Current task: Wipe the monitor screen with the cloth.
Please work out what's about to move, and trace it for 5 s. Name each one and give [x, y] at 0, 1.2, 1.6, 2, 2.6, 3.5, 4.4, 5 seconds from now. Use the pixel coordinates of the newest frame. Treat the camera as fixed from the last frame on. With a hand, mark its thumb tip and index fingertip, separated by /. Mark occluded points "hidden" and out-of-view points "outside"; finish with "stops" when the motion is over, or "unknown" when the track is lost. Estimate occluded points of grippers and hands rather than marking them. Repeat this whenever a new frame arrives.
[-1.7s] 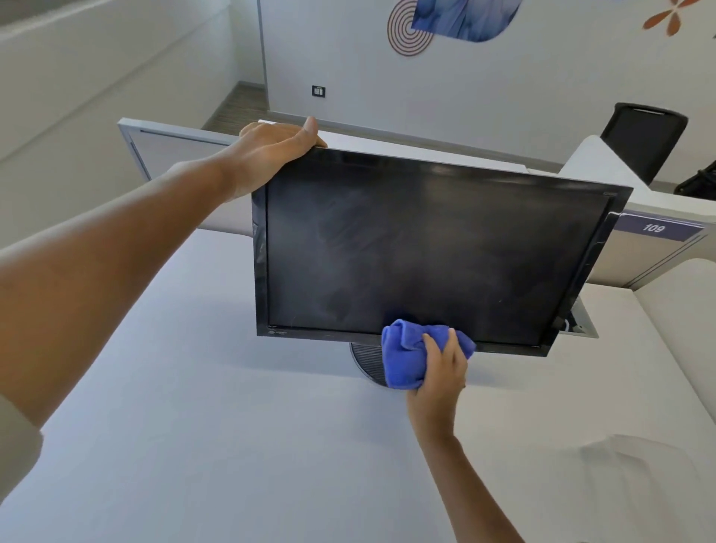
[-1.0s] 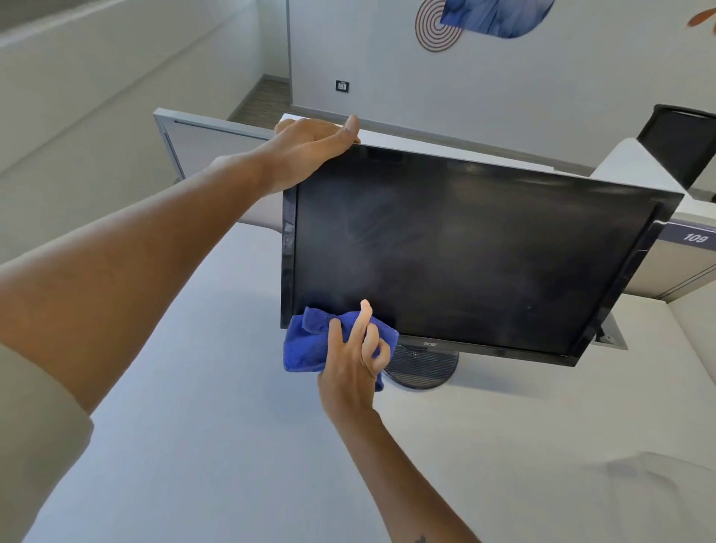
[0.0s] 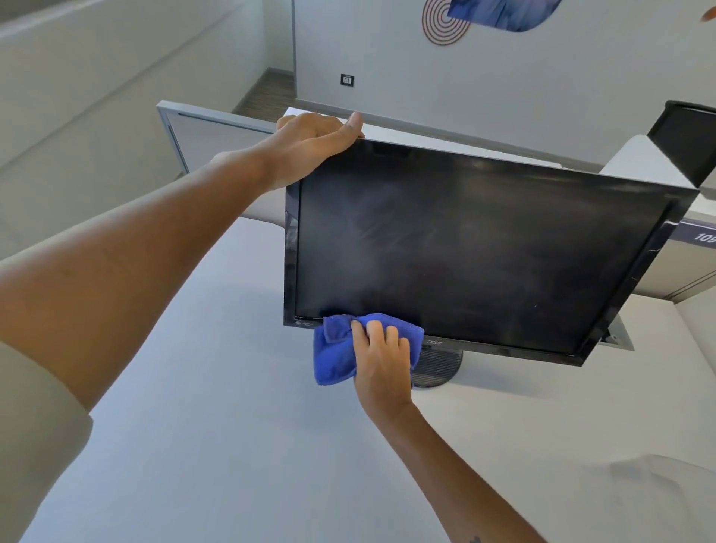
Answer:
blue cloth: [358, 345] [465, 351] [571, 364] [529, 358] [444, 355] [372, 347] [536, 364] [517, 367]
left hand: [360, 111]/[368, 144] [358, 111]/[369, 137] [359, 112]/[371, 138] [361, 111]/[373, 140] [349, 140]/[364, 140] [332, 148]/[354, 140] [338, 146]/[362, 138] [339, 146]/[364, 138]
right hand: [369, 364]/[362, 330] [459, 363]/[456, 346] [565, 384]/[579, 366] [536, 379]/[543, 363] [446, 378]/[449, 360] [379, 364]/[377, 347] [544, 387]/[545, 366] [527, 383]/[526, 370]

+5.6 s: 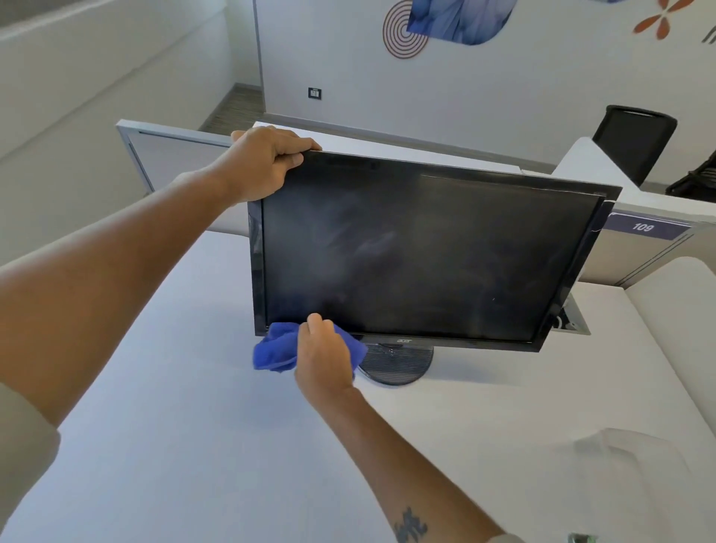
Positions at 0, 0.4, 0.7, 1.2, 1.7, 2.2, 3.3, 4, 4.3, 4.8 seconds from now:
blue cloth: [296, 348] [262, 366] [335, 284] [279, 339] [316, 201] [301, 314] [325, 278] [538, 279] [513, 301] [328, 283]
left hand: [290, 160]/[313, 152] [291, 159]/[314, 152] [295, 159]/[317, 153] [295, 159]/[319, 152] [310, 131]/[322, 159] [307, 117]/[329, 151] stops
right hand: [307, 352]/[303, 343] [292, 372]/[271, 343] [356, 313]/[342, 275] [297, 344]/[282, 331] [330, 216]/[310, 181] [331, 309]/[305, 296] [341, 287]/[312, 276] [525, 317]/[545, 293] [495, 338]/[514, 320] [346, 312]/[349, 289]

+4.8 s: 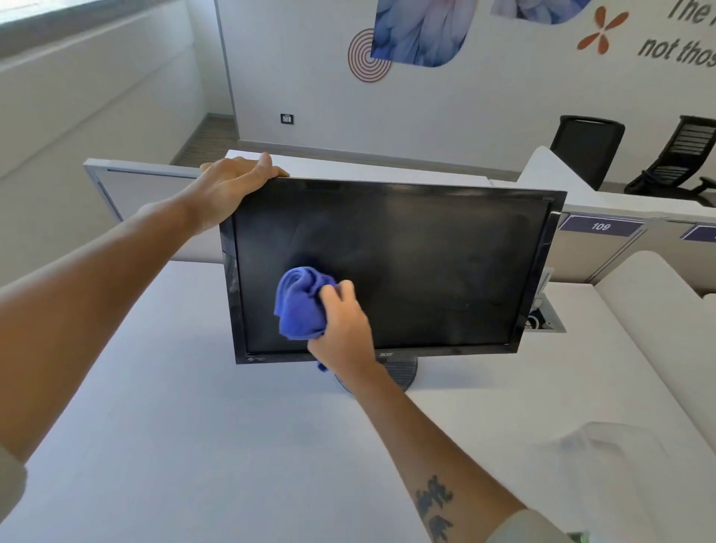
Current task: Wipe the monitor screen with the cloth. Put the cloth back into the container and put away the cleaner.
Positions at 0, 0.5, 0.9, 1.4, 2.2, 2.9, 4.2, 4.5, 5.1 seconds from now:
blue cloth: [304, 305] [270, 354] [329, 388] [394, 421] [566, 464] [675, 471] [625, 483] [635, 487] [639, 492]
left hand: [270, 149]/[295, 179] [274, 158]/[292, 183] [284, 180]/[287, 177] [368, 357]/[348, 319] [586, 516]/[558, 462] outside/[672, 459] outside outside [538, 528]/[510, 474]
right hand: [325, 332]/[326, 309] [268, 348]/[268, 338] [337, 370]/[327, 361] [421, 403]/[406, 397] [573, 447]/[568, 413] [689, 456]/[656, 443] [609, 474]/[611, 464] [622, 477]/[630, 466] [594, 521]/[592, 482]

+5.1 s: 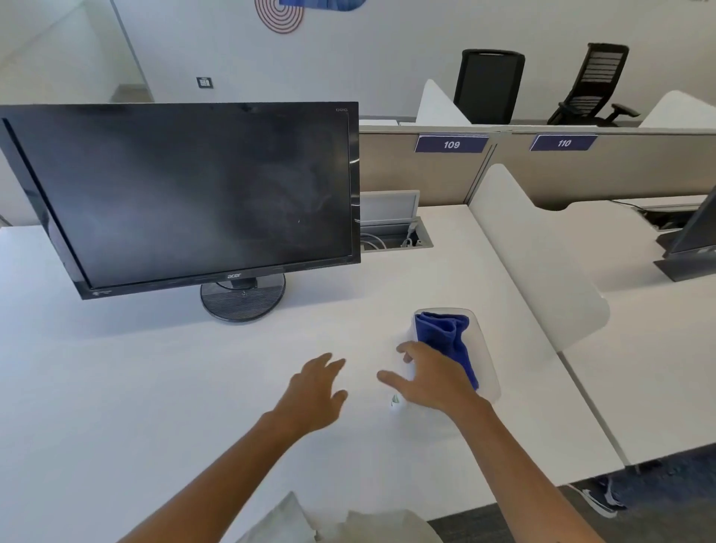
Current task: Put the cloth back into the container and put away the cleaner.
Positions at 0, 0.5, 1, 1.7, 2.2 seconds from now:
small white cleaner spray bottle: [397, 400] [400, 397] [456, 356] [481, 383] [480, 385]
left hand: [347, 387]/[339, 355] [296, 419]/[284, 379] [293, 420]/[282, 383] [292, 422]/[283, 384] [290, 427]/[281, 386]
right hand: [380, 370]/[399, 348] [395, 399]/[393, 387] [441, 366]/[455, 356] [481, 391]/[484, 381] [477, 388]/[483, 378]

